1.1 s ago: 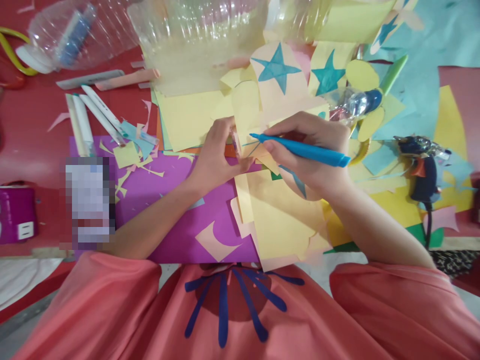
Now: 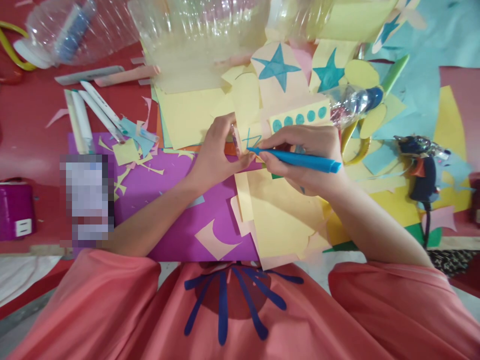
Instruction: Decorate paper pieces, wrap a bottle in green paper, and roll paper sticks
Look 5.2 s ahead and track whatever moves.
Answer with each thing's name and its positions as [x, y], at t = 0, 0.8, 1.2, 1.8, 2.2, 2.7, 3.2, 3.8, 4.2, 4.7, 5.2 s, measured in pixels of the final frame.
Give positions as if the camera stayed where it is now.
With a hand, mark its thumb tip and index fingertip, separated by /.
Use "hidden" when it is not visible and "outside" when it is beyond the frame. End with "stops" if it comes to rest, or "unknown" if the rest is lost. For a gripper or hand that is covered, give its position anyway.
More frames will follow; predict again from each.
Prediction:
blue marker pen: [295, 159] [300, 146] [300, 149] [308, 155] [308, 156] [307, 154] [287, 153] [304, 155] [309, 155] [304, 143] [302, 148]
left hand: [256, 165]/[245, 125] [257, 161]/[245, 124] [259, 160]/[248, 123] [255, 160]/[244, 119] [256, 156]/[243, 121] [256, 157]/[243, 119] [257, 153]/[247, 121] [255, 156]/[245, 121] [255, 158]/[246, 119] [259, 161]/[245, 125] [259, 162]/[245, 125]
right hand: [260, 156]/[259, 161] [263, 142]/[263, 140] [264, 144]/[263, 147] [271, 146]/[283, 161] [276, 151]/[286, 164] [268, 145]/[272, 154] [258, 150]/[254, 153] [264, 149]/[271, 159] [265, 149]/[284, 163] [265, 140]/[265, 142] [263, 147]/[263, 150]

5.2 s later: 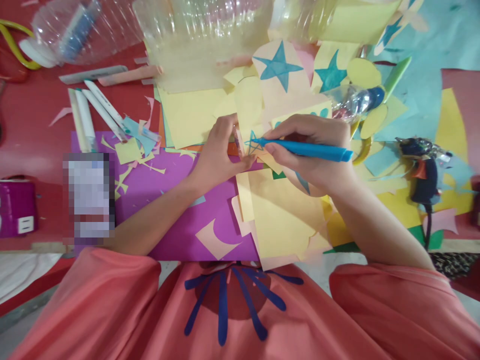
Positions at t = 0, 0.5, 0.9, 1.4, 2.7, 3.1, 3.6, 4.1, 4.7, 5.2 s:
blue marker pen: [304, 148] [306, 147] [307, 146] [305, 149] [313, 148] [312, 148] [313, 148] [291, 155] stops
right hand: [265, 147]/[265, 150] [265, 145]/[266, 148] [268, 144]/[267, 145] [265, 145]/[266, 149] [273, 140]/[276, 150] [271, 141]/[275, 150] [272, 140]/[276, 150] [257, 155]/[258, 155] [263, 149]/[260, 155] [262, 149]/[260, 153]

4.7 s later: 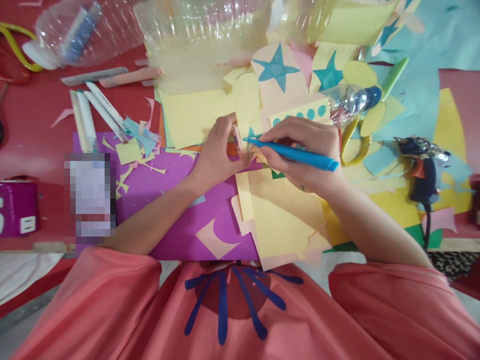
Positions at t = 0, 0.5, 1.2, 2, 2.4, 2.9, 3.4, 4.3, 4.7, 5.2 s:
blue marker pen: [295, 154] [293, 154] [290, 154] [299, 152] [299, 154] [299, 151] [301, 154] [304, 154] stops
right hand: [262, 149]/[259, 154] [261, 149]/[259, 153] [257, 151]/[256, 154] [265, 145]/[266, 152] [264, 148]/[265, 155] [265, 145]/[265, 152] [266, 149]/[267, 155] [267, 149]/[269, 157] [267, 148]/[270, 156] [269, 142]/[271, 152]

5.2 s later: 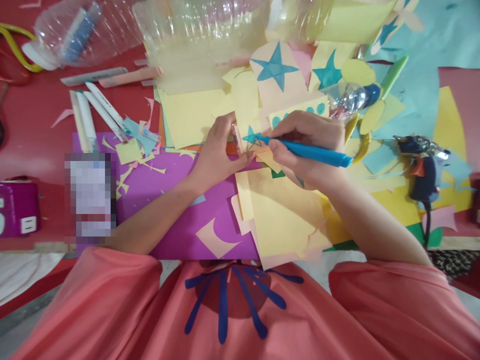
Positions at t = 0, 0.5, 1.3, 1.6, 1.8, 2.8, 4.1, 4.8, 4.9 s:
blue marker pen: [305, 150] [304, 150] [292, 151] [292, 154] [291, 156] [294, 155] [298, 150] stops
left hand: [257, 155]/[246, 122] [258, 156]/[245, 122] [255, 150]/[241, 127] stops
right hand: [268, 141]/[270, 151] [266, 142]/[268, 150] [259, 148]/[258, 148] [258, 153]/[258, 154] [259, 154]/[257, 157] [260, 152]/[259, 153] [261, 146]/[261, 148] [264, 144]/[264, 148] [263, 143]/[264, 147]

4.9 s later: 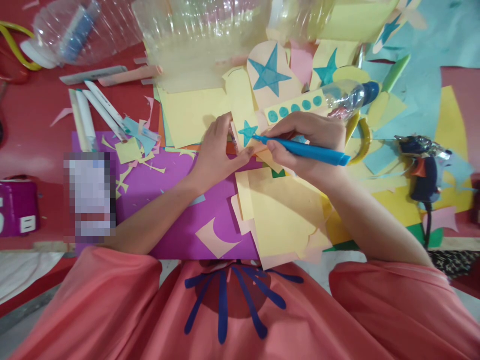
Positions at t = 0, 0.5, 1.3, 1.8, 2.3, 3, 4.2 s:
blue marker pen: [302, 149] [303, 149] [307, 150] [309, 150] [321, 140] [303, 158] [310, 144]
plastic bottle airplane with star-decorated paper wings: [297, 116] [297, 116] [297, 116] [297, 116] [297, 117] [266, 106] [235, 122]
left hand: [256, 152]/[242, 128] [257, 152]/[242, 130] [255, 151]/[242, 128] [255, 151]/[242, 128] [255, 154]/[240, 129] [254, 179]/[228, 124] [268, 237]/[293, 227]
right hand: [264, 142]/[265, 147] [265, 143]/[264, 149] [266, 142]/[267, 149] [269, 141]/[267, 149] [285, 134]/[275, 126] [271, 181]/[293, 131] [283, 159]/[294, 126]

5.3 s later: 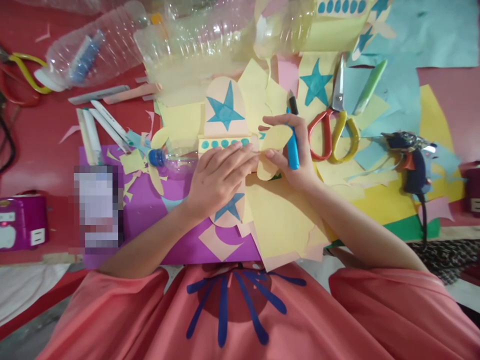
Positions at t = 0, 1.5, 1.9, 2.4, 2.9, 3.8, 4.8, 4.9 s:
blue marker pen: [292, 146] [328, 159] [297, 167] [292, 166] [302, 164] [321, 160] [305, 161] [303, 163]
plastic bottle airplane with star-decorated paper wings: [222, 156] [217, 149] [217, 148] [217, 147] stops
left hand: [243, 173]/[262, 160] [241, 170]/[255, 148] [240, 172]/[255, 154] [244, 176]/[256, 155] [244, 175]/[255, 156] [241, 172]/[253, 152] [240, 172]/[249, 150] [238, 171]/[251, 149]
right hand: [263, 157]/[275, 124] [295, 152]/[288, 142] [269, 161]/[267, 157] [266, 163]/[262, 156] [272, 157]/[271, 156] [288, 152]/[293, 143] [282, 153]/[279, 149] [282, 155]/[278, 152]

